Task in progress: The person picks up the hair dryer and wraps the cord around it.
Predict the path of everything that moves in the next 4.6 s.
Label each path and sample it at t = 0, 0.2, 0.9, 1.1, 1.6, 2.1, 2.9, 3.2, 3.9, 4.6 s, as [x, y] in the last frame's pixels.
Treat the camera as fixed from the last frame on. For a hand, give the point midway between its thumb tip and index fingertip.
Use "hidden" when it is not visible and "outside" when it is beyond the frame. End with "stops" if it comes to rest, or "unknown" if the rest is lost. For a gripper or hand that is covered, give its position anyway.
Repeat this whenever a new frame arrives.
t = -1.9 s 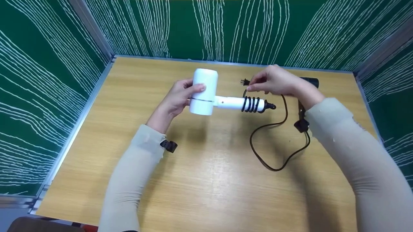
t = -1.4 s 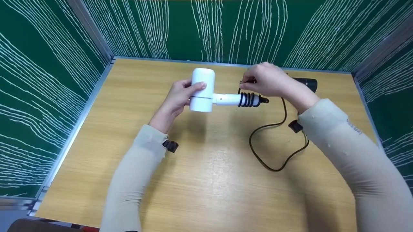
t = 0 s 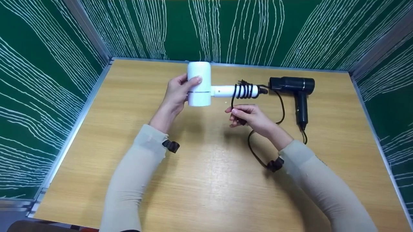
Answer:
white hair dryer: [209, 91] [210, 97] [212, 111] [211, 111] [212, 111] [214, 110] [218, 84] [210, 83] [206, 84] [205, 85]
left hand: [207, 74] [210, 78] [219, 91] [219, 91] [221, 91] [223, 89] [208, 91] [203, 105] [198, 115] [200, 116]
right hand: [237, 111] [240, 111] [244, 115] [242, 113] [238, 121] [239, 121] [230, 100] [220, 95] [215, 95] [215, 97]

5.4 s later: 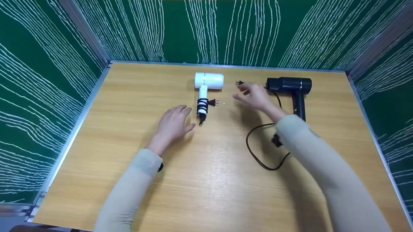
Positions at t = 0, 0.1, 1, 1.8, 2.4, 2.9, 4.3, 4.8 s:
black hair dryer: [297, 92] [297, 92] [297, 92] [297, 92] [297, 92] [300, 87] [259, 91] [248, 99]
left hand: [201, 115] [202, 115] [209, 113] [209, 114] [210, 116] [216, 115] [220, 81] [226, 82]
right hand: [243, 90] [252, 89] [308, 92] [310, 105] [309, 106] [313, 102] [288, 99] [277, 105]

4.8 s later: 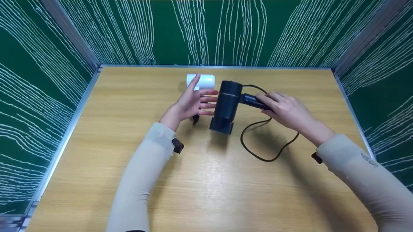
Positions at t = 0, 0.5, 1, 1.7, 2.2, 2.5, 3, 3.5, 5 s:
black hair dryer: [239, 98] [233, 99] [229, 99] [224, 97] [219, 90] [218, 87] [217, 88] [218, 88] [218, 96]
left hand: [217, 83] [218, 85] [227, 94] [223, 95] [217, 89] [216, 87] [217, 88] [218, 88] [217, 94]
right hand: [267, 103] [261, 103] [257, 101] [260, 94] [286, 91] [286, 102] [290, 83] [277, 78] [270, 92]

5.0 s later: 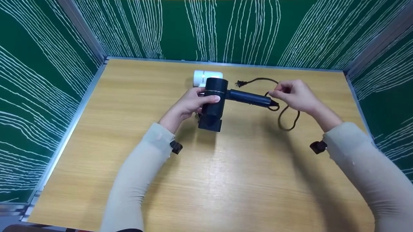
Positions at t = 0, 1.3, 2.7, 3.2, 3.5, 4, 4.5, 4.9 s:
black hair dryer: [226, 95] [220, 81] [225, 93] [219, 91] [215, 87] [212, 83] [214, 82] [216, 84]
left hand: [225, 93] [218, 83] [223, 91] [218, 90] [215, 87] [212, 84] [213, 83] [215, 85]
right hand: [280, 94] [266, 92] [280, 89] [274, 84] [274, 82] [267, 94] [260, 106] [260, 107]

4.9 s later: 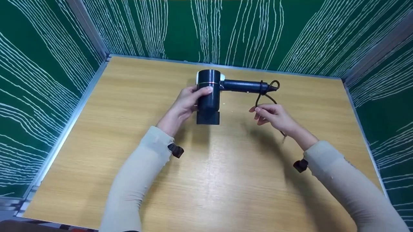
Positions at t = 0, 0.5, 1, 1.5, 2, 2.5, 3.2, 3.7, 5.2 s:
black hair dryer: [219, 85] [222, 89] [223, 92] [221, 90] [219, 84] [218, 79] [218, 75] [214, 64] [222, 89]
left hand: [219, 86] [221, 89] [222, 92] [221, 91] [219, 84] [218, 79] [217, 76] [213, 67] [221, 88]
right hand: [262, 109] [268, 98] [269, 87] [268, 84] [269, 82] [265, 89] [259, 97] [255, 110] [272, 70]

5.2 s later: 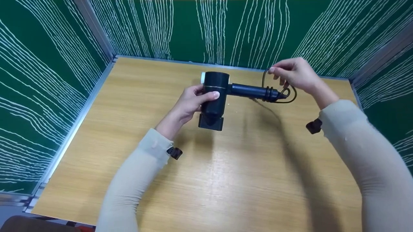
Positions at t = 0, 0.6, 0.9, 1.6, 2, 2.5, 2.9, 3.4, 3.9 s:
black hair dryer: [227, 90] [225, 88] [221, 82] [224, 82] [225, 81] [221, 67] [226, 70] [229, 82] [229, 90]
left hand: [225, 89] [224, 87] [220, 83] [223, 82] [223, 81] [219, 70] [223, 72] [226, 82] [227, 89]
right hand: [278, 70] [271, 73] [268, 82] [261, 105] [260, 104] [258, 117] [259, 118] [272, 95] [281, 73]

